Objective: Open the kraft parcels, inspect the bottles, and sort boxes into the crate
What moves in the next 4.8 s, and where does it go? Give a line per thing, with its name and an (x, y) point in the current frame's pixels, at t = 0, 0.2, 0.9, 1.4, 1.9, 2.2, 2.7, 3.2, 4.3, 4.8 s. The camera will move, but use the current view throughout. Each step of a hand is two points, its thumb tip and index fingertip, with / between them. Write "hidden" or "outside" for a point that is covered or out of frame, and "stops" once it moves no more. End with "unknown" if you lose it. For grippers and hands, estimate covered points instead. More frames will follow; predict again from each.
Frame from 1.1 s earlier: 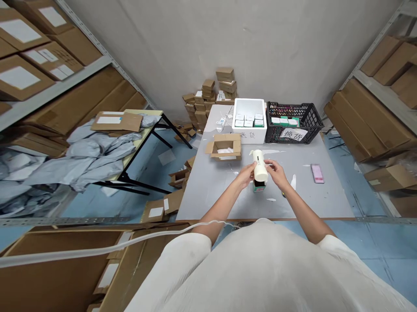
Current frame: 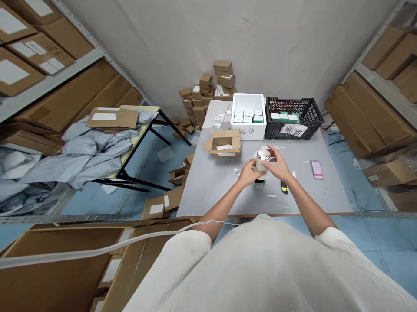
cream bottle with shiny metal end: (261, 160) (261, 163) (263, 169) (264, 167) (261, 171) (260, 175) (259, 176) (259, 176) hidden hidden
left hand: (264, 172)/(261, 160) (262, 174)/(261, 161) (256, 182)/(258, 169) (257, 181)/(257, 170) (253, 180)/(255, 171) (253, 181)/(256, 172) (253, 182)/(256, 172) (252, 178)/(252, 171) (256, 181)/(257, 175) (254, 181)/(256, 175)
right hand: (261, 162)/(266, 145) (262, 165)/(262, 149) (267, 169)/(267, 157) (269, 167)/(269, 155) (264, 173)/(264, 161) (260, 180)/(260, 170) (258, 180)/(261, 171) (266, 175)/(266, 170) (264, 181)/(262, 176) (262, 184)/(260, 177)

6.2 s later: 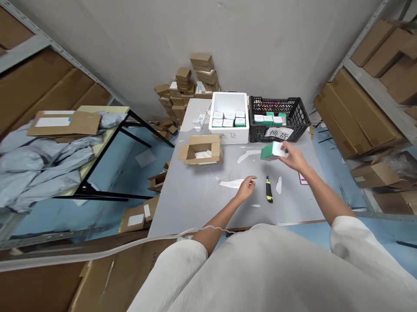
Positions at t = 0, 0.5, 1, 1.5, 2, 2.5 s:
green and white product box: (274, 151) (297, 111) (287, 118) (282, 118) (291, 114) (289, 122)
left hand: (254, 183)/(257, 179) (263, 178)/(265, 174) (263, 174)/(265, 171) (263, 173)/(265, 172) (265, 171)/(267, 169) (265, 170)/(268, 168)
right hand: (277, 158)/(279, 151) (301, 116)/(303, 109) (287, 122)/(288, 114) (283, 123)/(282, 114) (291, 120)/(291, 110) (291, 125)/(290, 123)

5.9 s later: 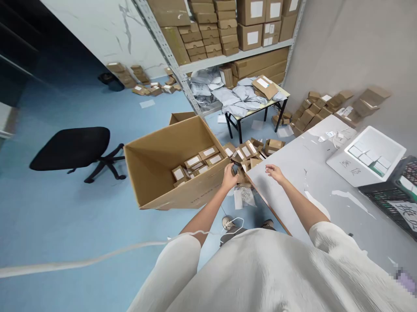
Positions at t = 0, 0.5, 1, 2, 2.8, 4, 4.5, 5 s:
tall kraft parcel with white label: hidden (180, 188) (180, 188) (180, 188) (183, 191) (184, 174) (179, 149) (228, 150)
left hand: (237, 175)/(235, 163) (200, 180)/(200, 172) (174, 183)/(173, 177) (179, 187)/(175, 185) (187, 198)/(183, 197) (186, 181)/(182, 180) (177, 161)/(173, 151) (222, 157)/(224, 144)
right hand: (265, 169)/(265, 167) (222, 170)/(224, 169) (199, 164)/(200, 163) (201, 174)/(199, 174) (193, 200)/(188, 198) unknown

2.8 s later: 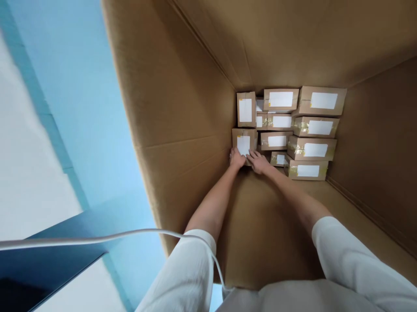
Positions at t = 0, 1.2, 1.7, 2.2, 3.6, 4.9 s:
tall kraft parcel with white label: (244, 143) (269, 141) (408, 184) outside outside hidden
left hand: (244, 155)/(239, 146) (268, 159)/(260, 145) (368, 240)/(388, 175) outside outside (282, 174)/(277, 155)

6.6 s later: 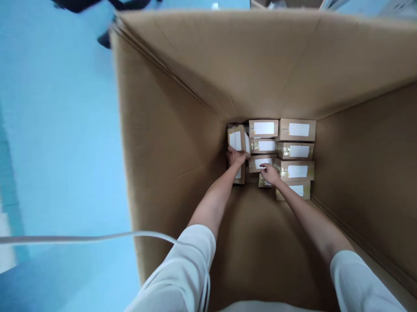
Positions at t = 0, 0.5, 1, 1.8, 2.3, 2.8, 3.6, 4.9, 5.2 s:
kraft parcel with two white labels: (237, 140) (251, 157) (348, 229) outside outside outside outside stops
right hand: (261, 170)/(258, 166) (272, 177)/(272, 174) outside unknown

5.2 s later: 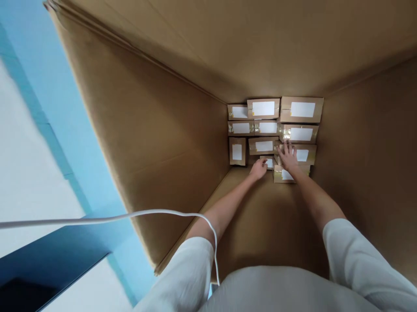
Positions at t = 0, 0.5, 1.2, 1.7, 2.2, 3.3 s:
kraft parcel with yellowish tape: (263, 146) (263, 146) (254, 197) outside hidden outside
left hand: (265, 164)/(268, 161) (263, 166)/(265, 162) (236, 216)/(250, 180) unknown
right hand: (281, 164)/(277, 147) (282, 166)/(276, 148) (265, 229)/(253, 206) unknown

